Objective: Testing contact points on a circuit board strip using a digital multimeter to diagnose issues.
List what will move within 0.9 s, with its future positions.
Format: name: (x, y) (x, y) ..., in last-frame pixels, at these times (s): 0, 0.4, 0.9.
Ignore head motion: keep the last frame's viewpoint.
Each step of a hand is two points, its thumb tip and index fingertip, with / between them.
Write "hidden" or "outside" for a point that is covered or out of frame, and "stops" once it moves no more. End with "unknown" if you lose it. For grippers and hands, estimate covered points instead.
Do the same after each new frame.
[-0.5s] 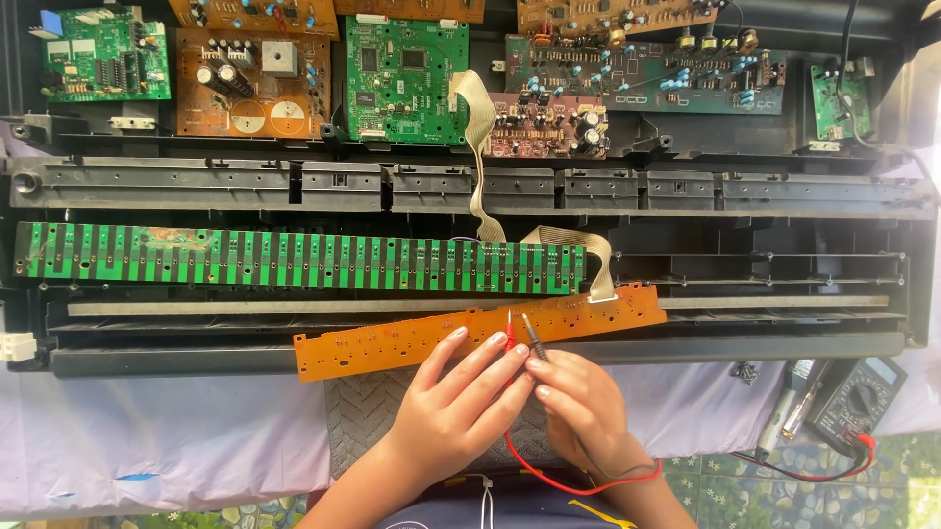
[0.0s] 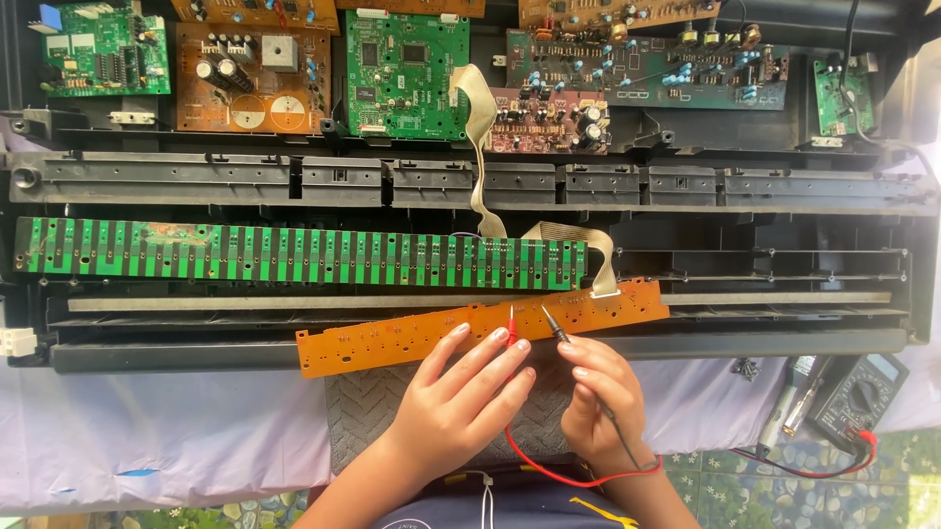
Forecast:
black multimeter probe: (562, 335) (581, 333) (534, 341)
right hand: (584, 389)/(579, 372) (590, 387)/(589, 370) (556, 397)/(545, 381)

